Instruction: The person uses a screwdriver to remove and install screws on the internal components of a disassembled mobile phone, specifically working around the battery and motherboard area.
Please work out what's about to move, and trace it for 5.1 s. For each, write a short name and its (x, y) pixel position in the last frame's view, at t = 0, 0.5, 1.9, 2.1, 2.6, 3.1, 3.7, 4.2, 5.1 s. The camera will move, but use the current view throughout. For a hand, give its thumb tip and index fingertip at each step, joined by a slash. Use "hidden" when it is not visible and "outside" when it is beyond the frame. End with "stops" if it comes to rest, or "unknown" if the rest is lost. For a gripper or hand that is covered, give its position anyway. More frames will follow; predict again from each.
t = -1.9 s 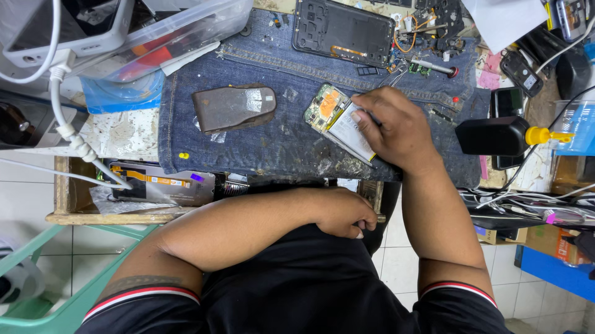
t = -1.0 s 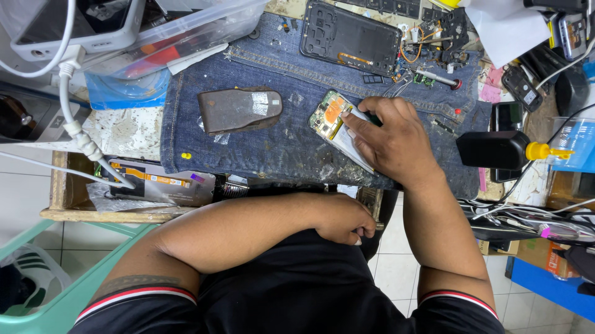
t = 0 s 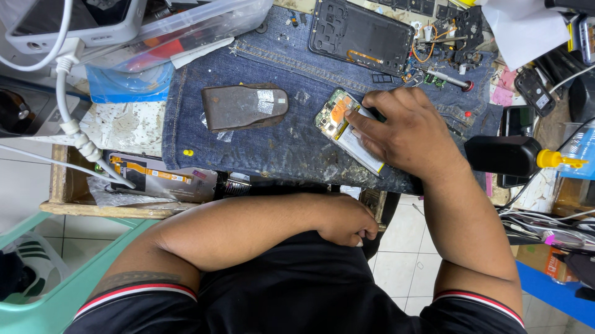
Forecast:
opened phone with exposed battery: (353, 130) (352, 130) (377, 131) stops
black phone back cover: (361, 36) (361, 36) (361, 36) (361, 20) (359, 21) (347, 5) (346, 9) (351, 14) (361, 26)
left hand: (358, 245)/(370, 239) (358, 246)/(369, 238) (306, 18)/outside (303, 36)/outside (300, 35)/outside (291, 2)/outside (296, 5)/(314, 2) (376, 67)/(392, 47) (363, 110)/(372, 95)
right hand: (364, 141)/(350, 118) (360, 144)/(348, 120) (425, 146)/(428, 138) (422, 144)/(426, 136) (421, 146)/(424, 139) (418, 147)/(421, 140) (417, 149)/(421, 142) (421, 155)/(425, 148) (374, 148)/(403, 118)

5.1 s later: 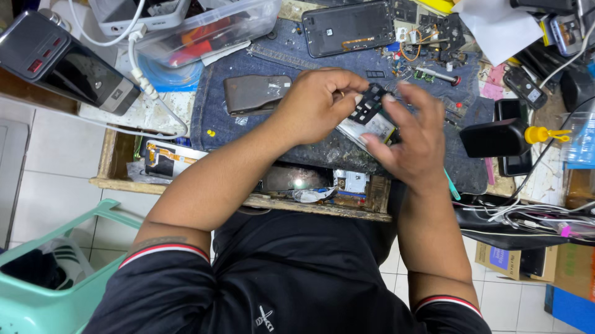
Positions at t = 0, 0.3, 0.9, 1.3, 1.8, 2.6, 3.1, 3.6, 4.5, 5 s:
opened phone with exposed battery: (363, 128) (348, 132) (360, 129) (361, 129) (359, 134) (362, 132) (363, 132) (361, 127) (362, 125) (368, 125)
small black motherboard cover: (368, 103) (353, 104) (347, 103) (346, 100) (339, 105) (344, 106) (342, 102) (340, 95) (339, 100) (343, 100)
left hand: (354, 98)/(363, 86) (341, 96)/(355, 79) (324, 120)/(341, 91) (324, 122)/(331, 106) (324, 122)/(327, 115) (319, 122)/(331, 111) (318, 125)/(331, 110) (315, 123)/(321, 104) (316, 121)/(329, 106) (316, 127)/(334, 114)
right hand: (366, 133)/(387, 102) (348, 122)/(359, 99) (347, 106)/(347, 87) (347, 108)/(350, 90) (343, 109)/(341, 92) (353, 122)/(354, 108) (351, 111)/(345, 90) (355, 113)/(336, 96) (360, 102)/(359, 95) (356, 97)/(363, 94)

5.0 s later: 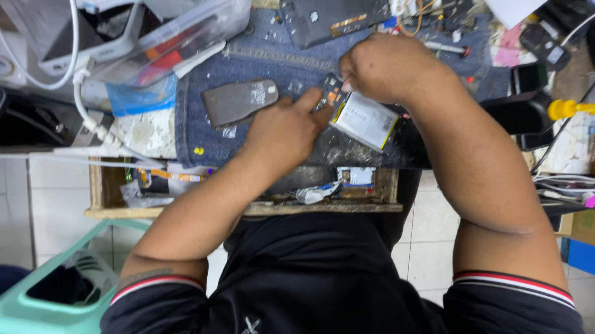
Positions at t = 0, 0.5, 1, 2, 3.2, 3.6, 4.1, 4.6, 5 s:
silver screwdriver with red cap: (443, 47) (443, 47) (441, 51) (437, 55) (500, 58) (512, 2) (428, 4) (419, 9) (400, 22)
left hand: (308, 130)/(325, 112) (307, 123)/(323, 108) (304, 123)/(322, 102) (308, 126)/(318, 107) (309, 127)/(323, 102) (313, 128)/(326, 103) (314, 127)/(328, 101) stops
right hand: (347, 88)/(354, 83) (341, 119)/(358, 87) (381, 75)/(388, 61) (456, 70)/(462, 70) (473, 71)/(482, 66) (475, 25)/outside (405, 19)/outside (401, 21)/outside (382, 37)/outside

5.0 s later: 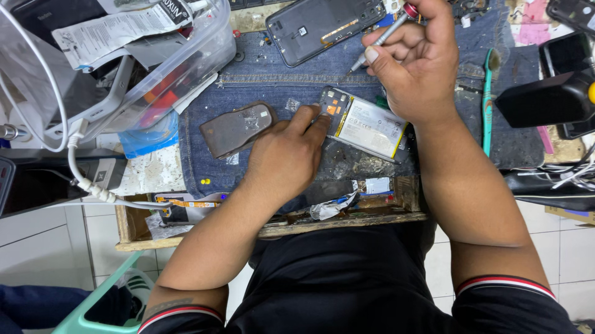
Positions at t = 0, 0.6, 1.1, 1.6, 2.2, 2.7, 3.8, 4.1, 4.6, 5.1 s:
opened phone with exposed battery: (364, 125) (364, 124) (364, 124) (363, 124) (361, 132) (356, 151) hidden hidden (354, 143) (358, 141)
small black motherboard cover: (333, 105) (333, 103) (332, 104) (332, 104) (327, 106) (332, 129) hidden hidden (325, 117) (327, 120)
silver screwdriver with red cap: (383, 38) (366, 41) (365, 44) (363, 44) hidden hidden hidden hidden (340, 80) (400, 20)
left hand: (315, 144)/(325, 118) (315, 144)/(326, 116) (316, 144)/(325, 117) (316, 145)/(325, 117) (316, 142)/(325, 118) (316, 159)/(328, 143) (327, 152)/(331, 136) (328, 151)/(332, 134) (312, 155)/(321, 132) (309, 158)/(319, 132)
right hand: (373, 48)/(407, 3) (359, 51)/outside (358, 50)/(389, 3) (355, 54)/(383, 9) (327, 97)/(331, 73) (339, 104)/(339, 83) (303, 90)/(309, 74) (311, 91)/(319, 67) (326, 92)/(349, 45) (380, 31)/outside

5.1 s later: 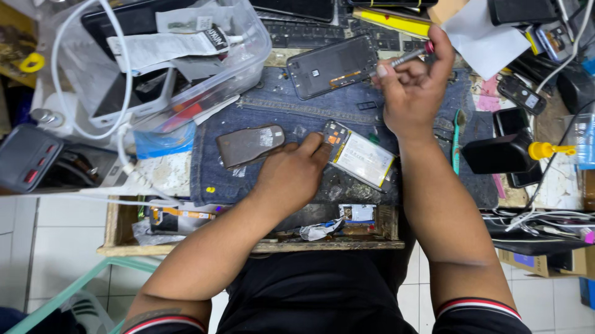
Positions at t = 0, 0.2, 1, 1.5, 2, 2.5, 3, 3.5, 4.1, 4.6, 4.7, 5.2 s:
silver screwdriver with red cap: (402, 60) (395, 55) (393, 62) (388, 93) (379, 88) (378, 86) (380, 89) (375, 91) (370, 92) (373, 97) (373, 99) (362, 119)
left hand: (314, 168)/(326, 146) (315, 169)/(325, 146) (314, 170)/(324, 146) (313, 171)/(332, 147) (318, 167)/(332, 141) (318, 167)/(333, 141) (317, 168)/(332, 142) (332, 146)/(331, 128) (335, 139)/(331, 133) (332, 140)/(330, 134) stops
right hand: (384, 67)/(431, 35) (380, 64)/(425, 31) (377, 70)/(422, 37) (376, 100)/(412, 63) (368, 97)/(395, 63) (368, 96)/(394, 60) (368, 97)/(397, 65) (367, 98)/(396, 57) (362, 99)/(392, 57) (362, 109)/(392, 66) (361, 112)/(392, 69) (350, 131)/(379, 98)

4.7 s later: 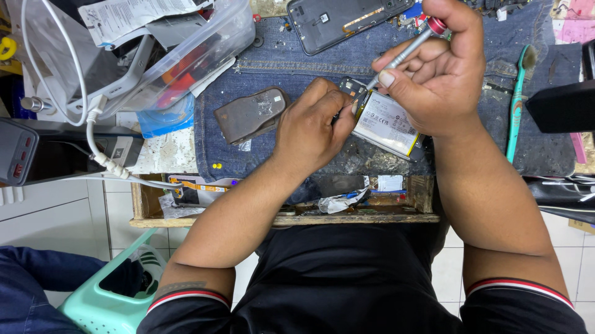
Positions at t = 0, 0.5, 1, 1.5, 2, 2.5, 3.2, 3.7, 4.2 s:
opened phone with exposed battery: (380, 122) (375, 120) (375, 121) (376, 120) (376, 120) (374, 118) (377, 123) (374, 146) (373, 141)
small black motherboard cover: (351, 95) (347, 92) (347, 94) (347, 93) (346, 97) (346, 92) (348, 94) (351, 109) (354, 121)
silver screwdriver with red cap: (403, 56) (387, 82) (391, 80) (392, 78) (396, 73) (390, 62) (390, 76) hidden hidden
left hand: (351, 109)/(348, 104) (349, 108)/(344, 106) (348, 112)/(343, 107) (348, 110)/(343, 105) (347, 111)/(341, 101) (343, 129)/(358, 102) (345, 128)/(359, 106) (346, 155)/(355, 141) (351, 149)/(361, 133)
right hand: (388, 74)/(430, 14) (374, 97)/(410, 53) (377, 92)/(418, 49) (376, 92)/(420, 43) (377, 82)/(419, 39) (372, 71)/(406, 32) (373, 78)/(389, 59) unknown

